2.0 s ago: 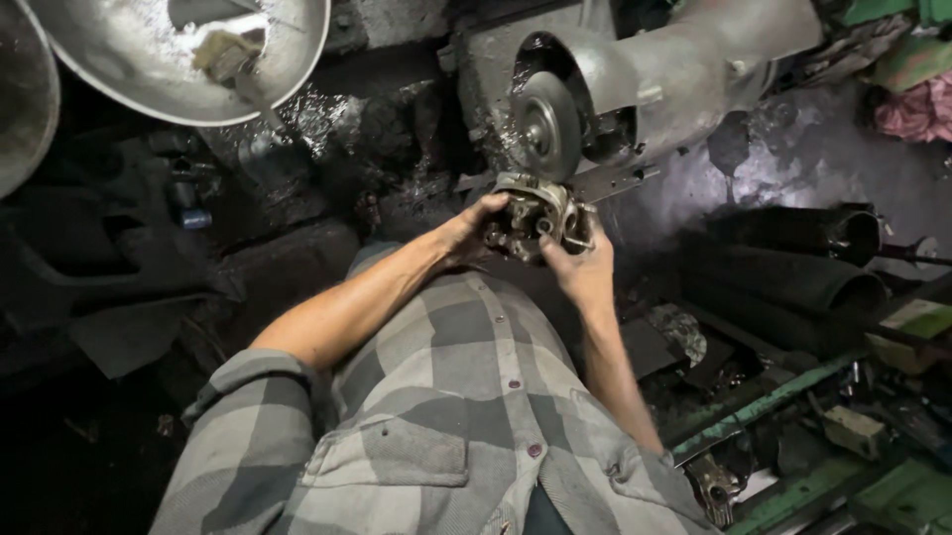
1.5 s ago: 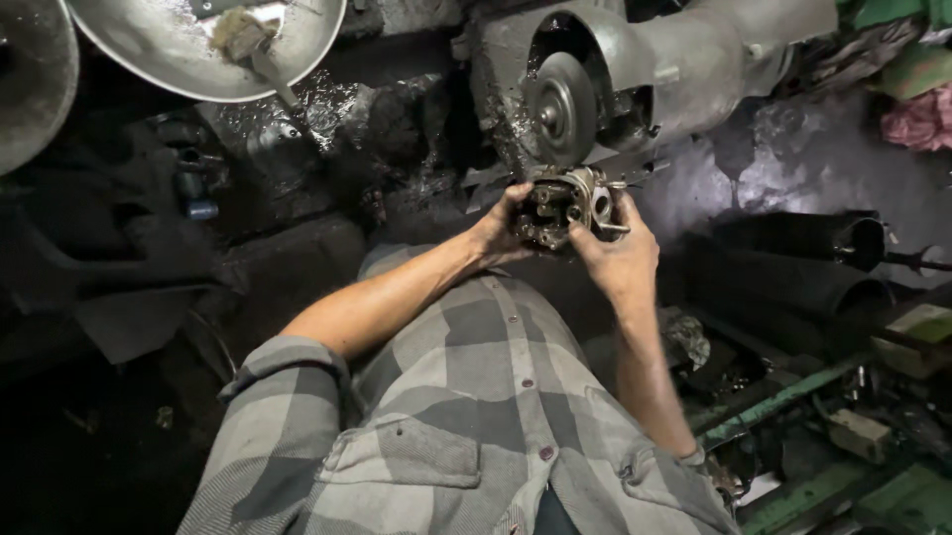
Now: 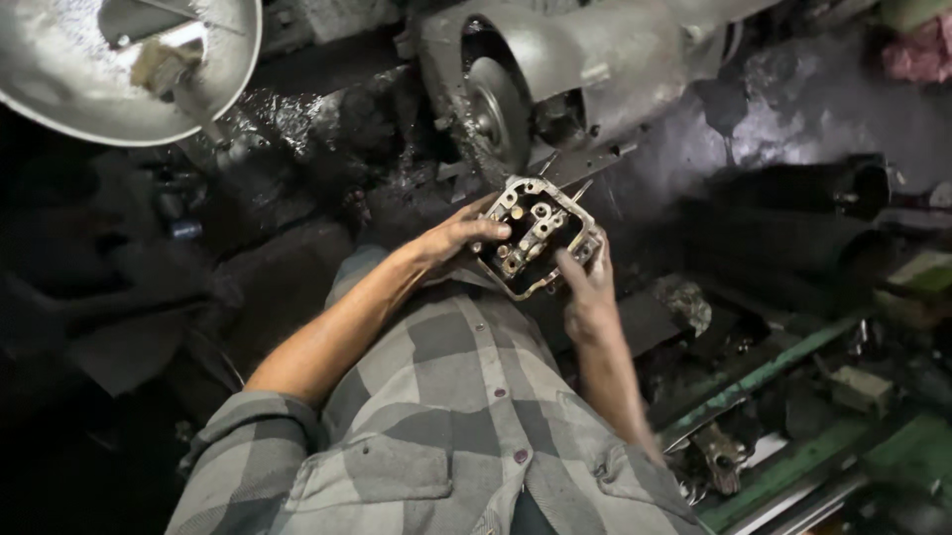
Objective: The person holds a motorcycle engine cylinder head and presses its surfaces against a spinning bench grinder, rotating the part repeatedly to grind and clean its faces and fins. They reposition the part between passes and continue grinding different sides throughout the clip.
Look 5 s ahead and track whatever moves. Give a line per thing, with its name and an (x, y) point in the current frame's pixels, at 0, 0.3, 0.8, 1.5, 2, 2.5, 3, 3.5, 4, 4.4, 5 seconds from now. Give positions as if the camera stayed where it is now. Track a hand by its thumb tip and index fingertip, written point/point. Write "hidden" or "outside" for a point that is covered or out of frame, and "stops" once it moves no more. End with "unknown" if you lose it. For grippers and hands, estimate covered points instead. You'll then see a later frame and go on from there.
silver oily cylinder head: (535, 235) (520, 218) (523, 233) (539, 259) (582, 263) (574, 228) (509, 210) (534, 235) (529, 220) (496, 223) (548, 243)
left hand: (504, 232)/(522, 193) (485, 184)/(508, 196) (490, 205)/(507, 210) (515, 244)/(537, 238) (564, 249)/(586, 241) (561, 211)/(577, 214) (498, 208)/(509, 190) (528, 242)/(515, 191) (523, 211)/(535, 198) (485, 214)/(443, 168) (511, 240)/(516, 197)
right hand: (560, 254)/(578, 222) (532, 226)/(566, 210) (533, 237)/(572, 220) (553, 267)/(579, 236) (609, 272)/(626, 238) (606, 238)/(611, 193) (535, 206)/(522, 173) (551, 237)/(574, 205) (566, 215)/(576, 190) (534, 211)/(530, 186) (624, 228)/(594, 214)

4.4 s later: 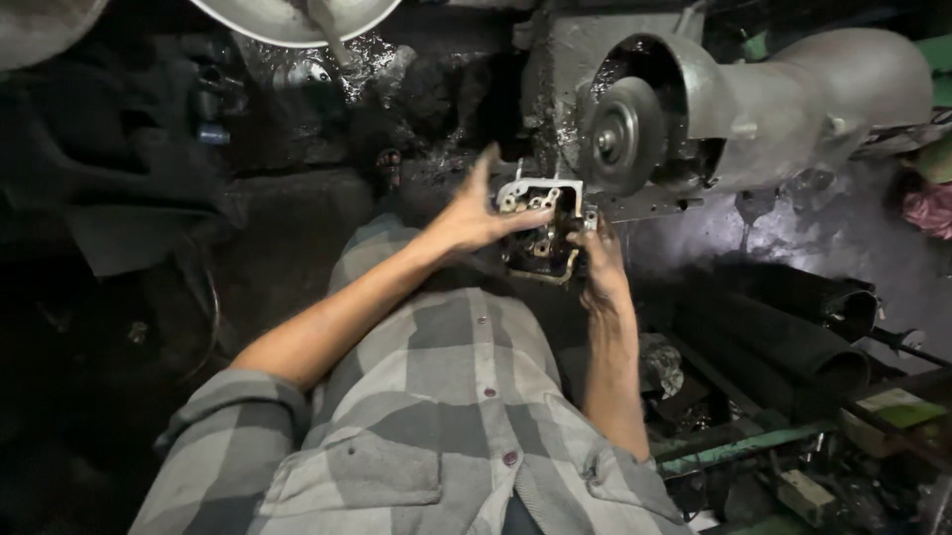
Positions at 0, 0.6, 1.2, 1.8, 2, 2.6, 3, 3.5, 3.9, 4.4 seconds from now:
silver oily cylinder head: (543, 229) (586, 265) (606, 230) (552, 219) (562, 213) (557, 214) (561, 250) (555, 225) (569, 269) (609, 249)
left hand: (544, 218)/(513, 158) (555, 251)/(568, 211) (572, 196)/(579, 196) (543, 182)/(535, 175) (558, 175)/(550, 168) (537, 176)/(550, 175) (533, 223)/(544, 197) (551, 187)/(558, 191) (543, 286)/(563, 224) (585, 225)/(604, 213)
right hand: (581, 230)/(583, 204) (667, 276)/(637, 252) (624, 242)/(649, 218) (611, 224)/(571, 201) (626, 223)/(581, 197) (599, 221)/(586, 208) (594, 253)/(606, 232) (590, 217)/(604, 196) (586, 264)/(585, 226) (618, 274)/(662, 246)

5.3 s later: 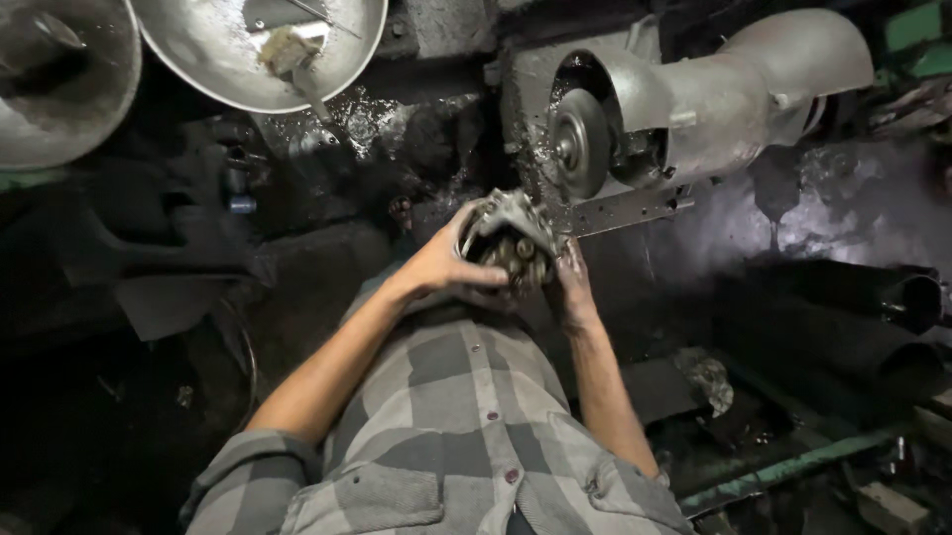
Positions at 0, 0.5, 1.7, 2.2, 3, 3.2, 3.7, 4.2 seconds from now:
silver oily cylinder head: (510, 245) (549, 284) (517, 245) (541, 257) (561, 253) (569, 264) (573, 297) (541, 277)
left hand: (501, 279)/(491, 201) (534, 332)/(549, 215) (522, 249)/(488, 190) (527, 269)/(511, 227) (558, 250)/(537, 228) (563, 266)/(551, 229) (524, 313)/(555, 253) (468, 264)/(519, 239)
right hand: (557, 259)/(551, 225) (558, 293)/(574, 252) (566, 232)/(526, 227) (572, 247)/(590, 214) (600, 245)/(593, 225) (609, 261)/(593, 240) (580, 310)/(644, 271) (577, 355)/(627, 266)

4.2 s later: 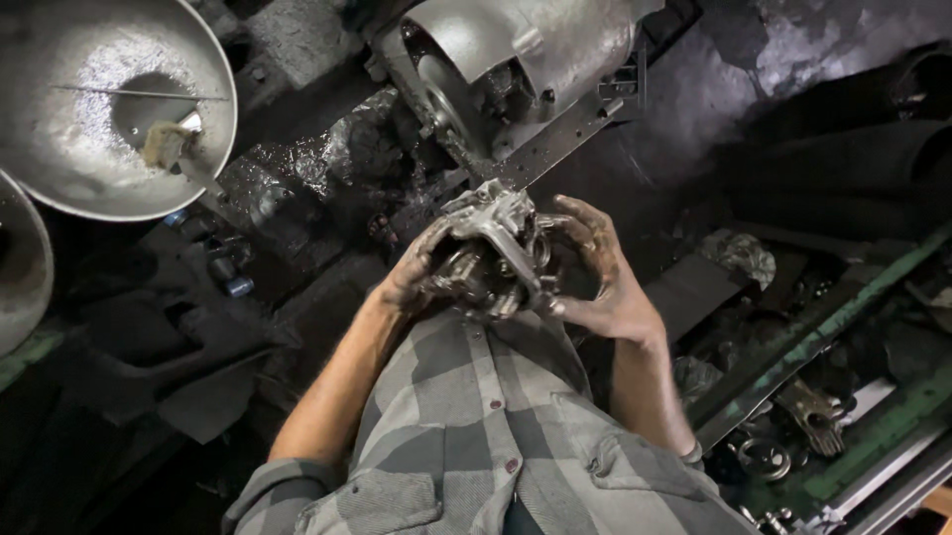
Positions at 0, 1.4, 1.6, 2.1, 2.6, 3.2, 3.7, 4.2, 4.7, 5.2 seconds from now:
silver oily cylinder head: (491, 250) (572, 205) (567, 213) (519, 232) (524, 233) (486, 216) (501, 216) (545, 232) (500, 219) (556, 217)
left hand: (417, 268)/(464, 218) (406, 230)/(430, 242) (459, 270)/(458, 255) (505, 260)/(481, 223) (508, 263)/(484, 207) (470, 205)/(480, 204) (484, 190)/(505, 203) (524, 257)/(529, 214) (490, 212)/(491, 190) (535, 230)/(526, 190)
right hand: (548, 312)/(566, 203) (638, 206)/(564, 182) (630, 216)/(560, 199) (571, 250)/(544, 226) (554, 265)/(541, 191) (504, 226)/(516, 198) (506, 215)/(521, 185) (549, 298)/(588, 198) (519, 226)/(532, 189) (556, 247)/(586, 199)

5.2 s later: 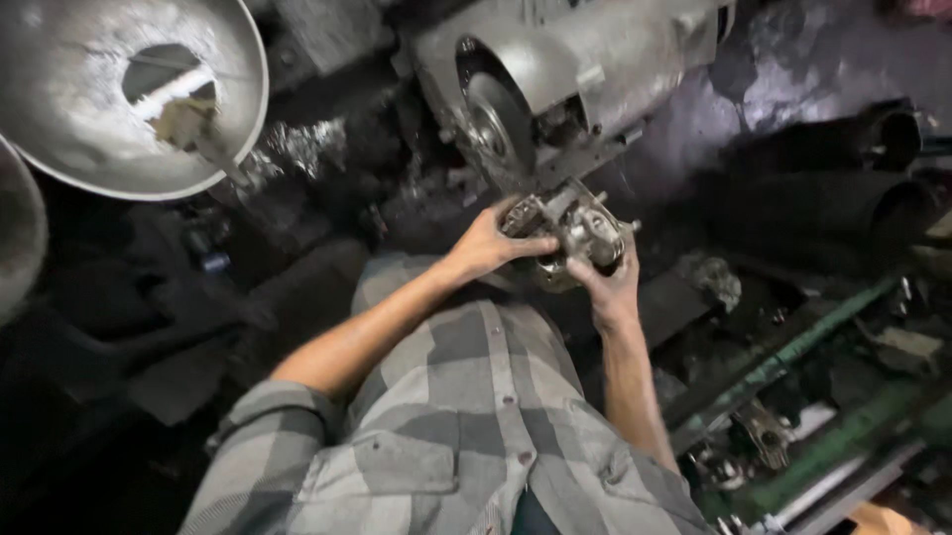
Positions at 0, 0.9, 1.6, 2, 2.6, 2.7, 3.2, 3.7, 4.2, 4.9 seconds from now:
silver oily cylinder head: (568, 235) (544, 212) (537, 203) (523, 194) (510, 268) (511, 273) (422, 348) (254, 270) hidden hidden
left hand: (550, 245)/(541, 204) (515, 202)/(524, 202) (518, 200)/(519, 192) (504, 194)/(489, 181) (514, 313)/(460, 260) (513, 332)/(464, 275) (383, 349)/(415, 290) (242, 252)/(213, 236) (201, 183)/(172, 168) (407, 271)/(390, 254)
right hand: (566, 263)/(597, 220) (529, 243)/(563, 203) (531, 237)/(562, 199) (521, 228)/(547, 178) (537, 303)/(541, 238) (549, 301)/(549, 225) (482, 355)/(408, 330) (487, 313)/(499, 305) unknown

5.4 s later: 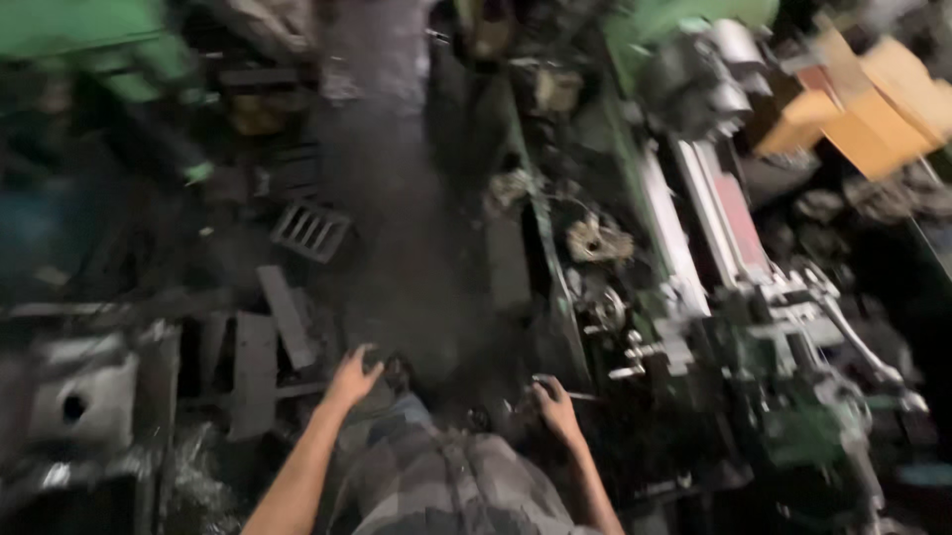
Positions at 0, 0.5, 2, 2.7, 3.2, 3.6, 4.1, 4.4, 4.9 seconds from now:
tan dusty finned cylinder head: (598, 238) (598, 238) (497, 214) (256, 517) outside hidden hidden hidden hidden
left hand: (389, 357)/(375, 332) (426, 261)/(429, 244) (432, 226)/(411, 201) (196, 528)/(175, 502) unknown
right hand: (526, 375)/(525, 367) (508, 279)/(522, 268) (531, 219)/(512, 183) (275, 477)/(205, 488) outside outside outside outside outside

